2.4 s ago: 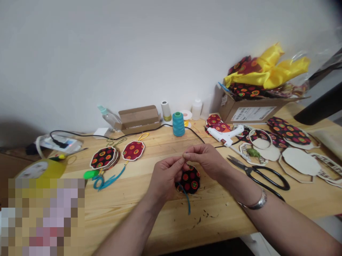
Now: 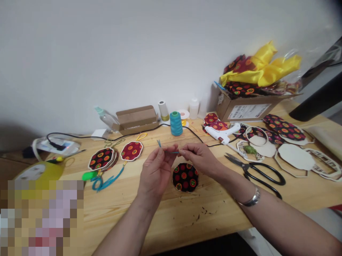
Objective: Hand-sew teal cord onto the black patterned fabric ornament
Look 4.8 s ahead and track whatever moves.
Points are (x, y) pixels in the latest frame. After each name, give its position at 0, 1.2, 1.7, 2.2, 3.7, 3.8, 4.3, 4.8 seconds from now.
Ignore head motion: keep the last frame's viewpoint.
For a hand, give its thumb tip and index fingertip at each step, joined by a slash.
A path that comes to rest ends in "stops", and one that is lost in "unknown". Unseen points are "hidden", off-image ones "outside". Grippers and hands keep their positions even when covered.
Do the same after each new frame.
black-handled scissors: (254, 171) (254, 171) (254, 171) (254, 171) (254, 171) (249, 172) (252, 174) (233, 180)
short teal cord: (173, 152) (175, 181) (175, 186) stops
left hand: (164, 149)/(167, 149) (169, 150)/(175, 148) (181, 155)/(182, 164) (182, 156)/(183, 161) (182, 155)/(184, 157) stops

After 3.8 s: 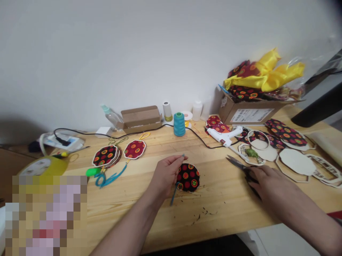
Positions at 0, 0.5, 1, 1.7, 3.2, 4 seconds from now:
black-handled scissors: (251, 173) (253, 175) (238, 177) (211, 166) (208, 165) (207, 165)
left hand: (185, 156)/(187, 158) (184, 156)/(187, 159) (184, 156)/(186, 159) (178, 152)/(180, 154) (186, 157)/(188, 159) (183, 155)/(186, 158)
right hand: (249, 178)/(246, 174) (253, 180)/(252, 172) (237, 185)/(235, 176) (199, 165)/(207, 179) (196, 170)/(214, 176) (197, 172)/(213, 171)

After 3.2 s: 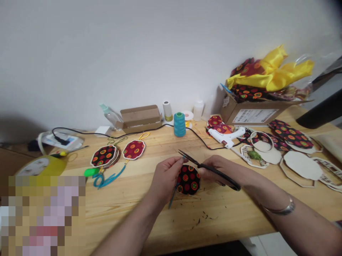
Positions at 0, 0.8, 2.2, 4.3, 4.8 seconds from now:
black-handled scissors: (209, 170) (209, 169) (234, 160) stops
short teal cord: (175, 188) (175, 188) (176, 187) (176, 196) (178, 192)
left hand: (186, 159)/(189, 161) (184, 157)/(186, 159) (176, 152)/(179, 154) (170, 155)/(179, 155) (176, 153)/(182, 155)
right hand: (197, 173)/(215, 180) (198, 175)/(215, 174) (199, 170)/(198, 172) (202, 116)/(202, 123) (189, 153)/(187, 146)

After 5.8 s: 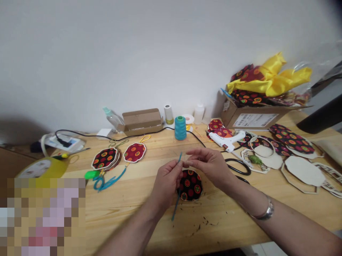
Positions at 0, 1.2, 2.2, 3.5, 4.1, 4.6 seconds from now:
short teal cord: (178, 193) (178, 193) (178, 194) (191, 159) (185, 164) (184, 176)
left hand: (184, 160)/(187, 168) (189, 165)/(192, 172) (191, 168)/(193, 179) (176, 158)/(178, 156) (188, 166)/(191, 175) (185, 163)/(186, 166)
right hand: (188, 162)/(186, 154) (188, 162)/(188, 152) (189, 166)/(183, 163) (206, 141)/(204, 145) (187, 185)/(189, 189) (186, 216)/(192, 222)

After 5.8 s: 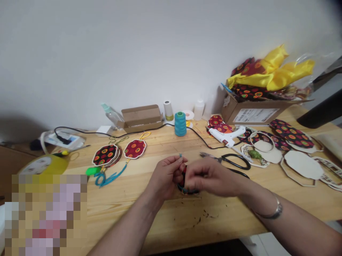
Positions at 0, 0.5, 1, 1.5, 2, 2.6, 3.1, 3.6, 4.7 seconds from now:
black-handled scissors: (227, 162) (227, 162) (222, 164) (227, 165) (213, 159) (213, 167) (212, 167) (211, 167) (214, 189)
short teal cord: (183, 188) (187, 185) (188, 184) (189, 183) (187, 183) (187, 182) (188, 183) (187, 183) (194, 180)
left hand: (186, 158)/(186, 161) (189, 162)/(191, 167) (186, 160)/(188, 162) (187, 160)/(188, 163) (182, 156)/(183, 159) (183, 157)/(183, 161) (187, 160)/(188, 165) (187, 160)/(188, 165) (172, 150)/(173, 153)
right hand: (188, 184)/(187, 188) (192, 152)/(188, 155) (225, 163)/(224, 164) (229, 172)/(228, 168) (206, 163)/(205, 168) (205, 171)/(218, 180) (203, 173)/(219, 180) (204, 173)/(219, 178) (218, 209)/(223, 193)

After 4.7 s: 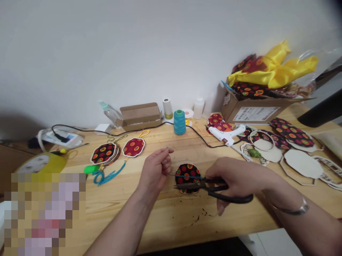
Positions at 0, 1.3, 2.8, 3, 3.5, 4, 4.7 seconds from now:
black-handled scissors: (213, 188) (241, 168) stops
short teal cord: (193, 178) hidden (170, 147) (169, 146) (170, 146) (176, 150) (181, 152)
left hand: (171, 148)/(172, 151) (170, 149)/(172, 151) (175, 150)/(177, 150) (175, 150)/(178, 149) (175, 150)/(178, 150) (180, 153)/(184, 155) (183, 156)/(188, 160)
right hand: (217, 208)/(222, 192) (185, 161)/(185, 163) (178, 154)/(178, 158) (178, 153)/(178, 158) (178, 155)/(178, 160) (178, 152)/(175, 151) (180, 150)/(182, 153)

